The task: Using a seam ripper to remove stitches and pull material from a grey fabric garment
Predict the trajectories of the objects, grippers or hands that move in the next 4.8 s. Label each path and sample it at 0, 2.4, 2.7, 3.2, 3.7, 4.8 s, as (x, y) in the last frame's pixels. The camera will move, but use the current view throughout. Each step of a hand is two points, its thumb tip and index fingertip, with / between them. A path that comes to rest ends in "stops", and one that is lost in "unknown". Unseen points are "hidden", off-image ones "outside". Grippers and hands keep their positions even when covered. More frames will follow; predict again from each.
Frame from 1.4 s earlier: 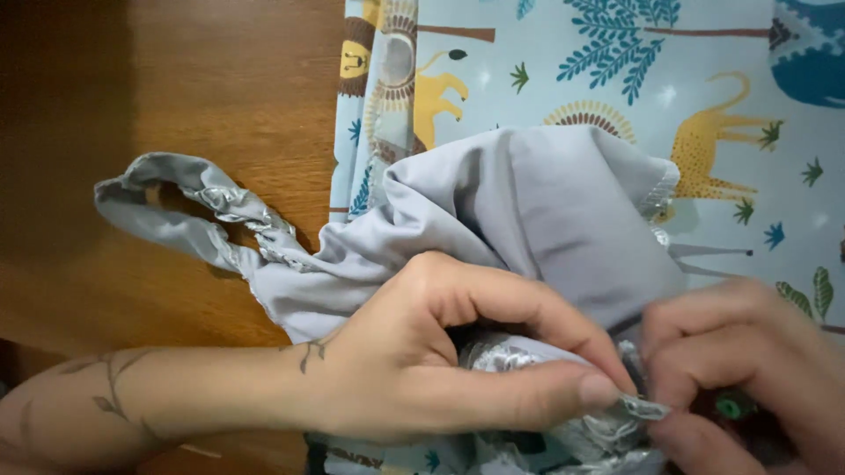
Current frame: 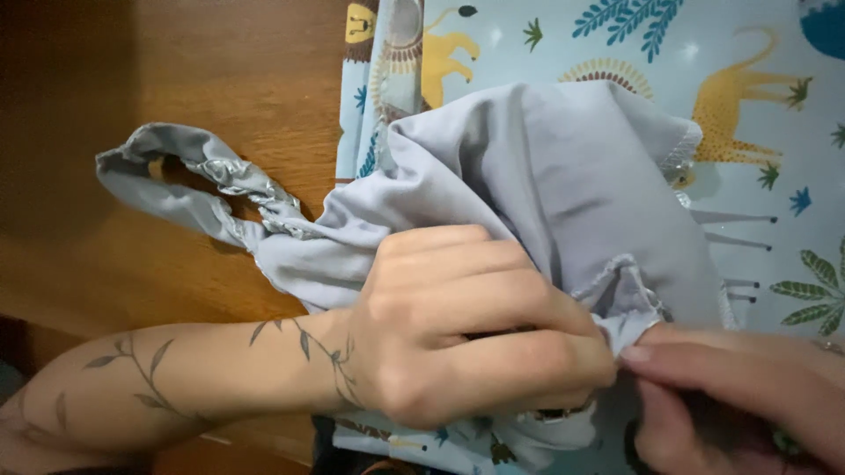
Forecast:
grey garment with lace trim: (508, 218) (603, 272) (517, 242) (510, 270) (509, 236) (505, 220)
green-handled seam ripper: hidden hidden (740, 316) (797, 335) (803, 318) hidden
left hand: (586, 381)/(602, 348) (593, 252)/(643, 204) (600, 306)/(624, 270) (638, 464)/(619, 359) (606, 287)/(598, 314) (545, 222)/(593, 322)
right hand: (643, 381)/(626, 344) outside (612, 370)/(620, 288) (691, 332)/(647, 331) (693, 300)/(677, 290) (722, 341)/(812, 357)

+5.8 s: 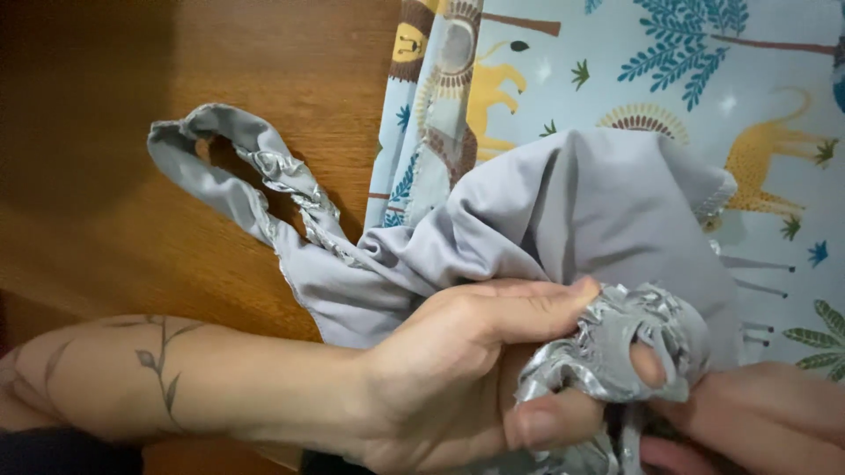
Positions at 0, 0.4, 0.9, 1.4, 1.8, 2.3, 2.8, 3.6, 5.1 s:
left hand: (593, 287)/(653, 375) (596, 291)/(649, 375) (597, 291)/(649, 368) (594, 292)/(644, 363) (595, 293)/(648, 377) (599, 294)/(670, 378) (607, 300)/(665, 363) (604, 297)/(665, 360) (592, 285)/(664, 366)
right hand: (670, 428)/(619, 389) (644, 440)/(637, 383) (640, 433)/(657, 377) (632, 440)/(637, 379) (644, 443)/(643, 374) (653, 441)/(674, 411) (726, 431)/(758, 376) (767, 462)/(718, 434) (640, 439)/(634, 371)

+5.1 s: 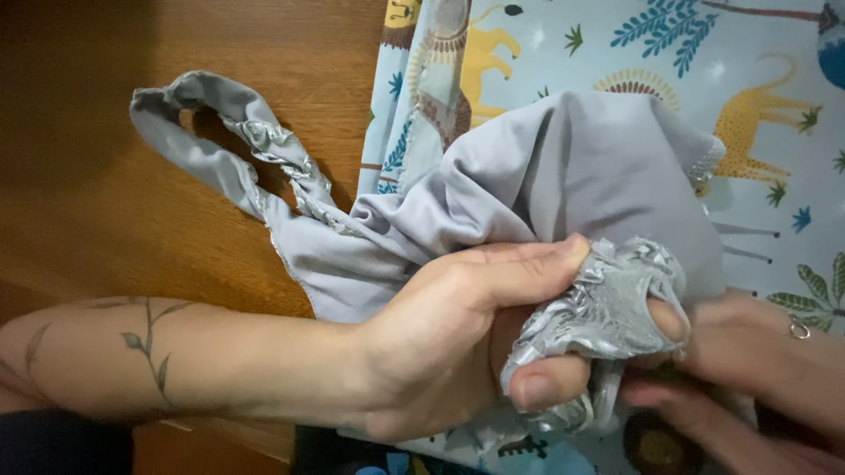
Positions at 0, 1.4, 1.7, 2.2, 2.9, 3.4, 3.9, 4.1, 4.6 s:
left hand: (587, 244)/(657, 320) (590, 237)/(674, 323) (590, 239)/(671, 324) (582, 240)/(650, 309) (638, 314)/(653, 316) (648, 348)/(665, 319) (652, 374)/(666, 329) (649, 373)/(658, 324) outside/(669, 271)
right hand: (633, 399)/(626, 333) (626, 407)/(635, 339) (629, 407)/(632, 352) (647, 392)/(657, 408) (722, 374)/(761, 356) (681, 399)/(692, 365) (708, 459)/(694, 370) (700, 410)/(720, 359) (726, 399)/(747, 355)

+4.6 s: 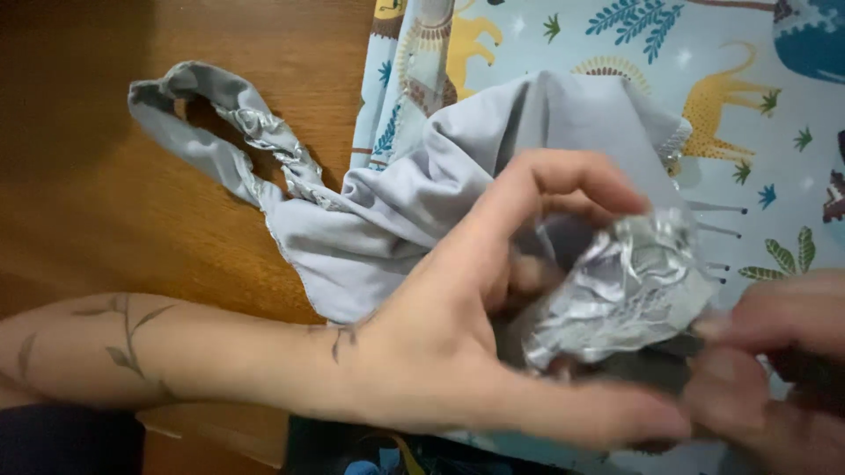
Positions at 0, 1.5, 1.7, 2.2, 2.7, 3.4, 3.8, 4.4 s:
grey garment with lace trim: (522, 211) (518, 197) (519, 195) (518, 198) (515, 193) stops
green-handled seam ripper: hidden hidden hidden hidden (797, 404) (790, 381) (790, 372) (795, 370)
left hand: (634, 404)/(634, 224) (633, 353)/(635, 321) (626, 339)/(620, 326) (627, 362)/(610, 326) (621, 337)/(554, 294) (620, 340)/(523, 298) (621, 342)/(520, 292) (624, 338)/(514, 289)
right hand: (700, 366)/(718, 323) (688, 386)/(684, 388) (689, 365)/(679, 331) (667, 373)/(668, 334) (671, 368)/(680, 315) (659, 361)/(650, 313) (672, 356)/(654, 314) (673, 356)/(659, 308)

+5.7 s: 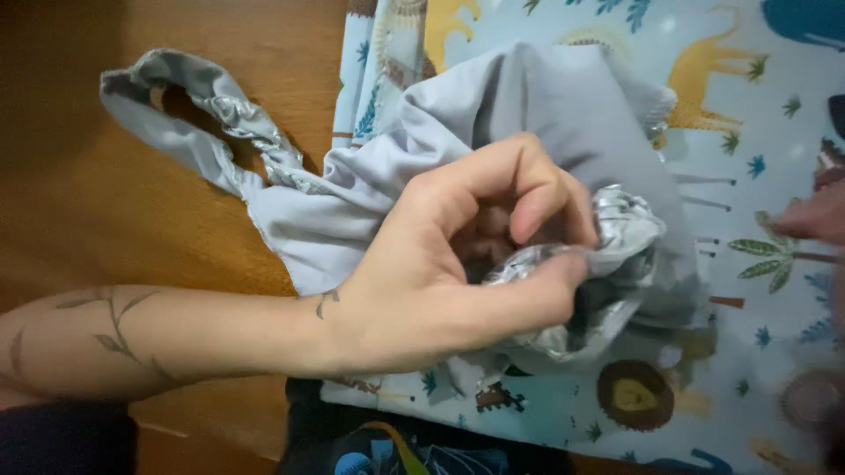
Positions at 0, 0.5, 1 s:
grey garment with lace trim: (495, 185) (527, 219) (568, 265)
left hand: (573, 272)/(517, 244) (615, 285)/(621, 230) (663, 250)/(727, 249)

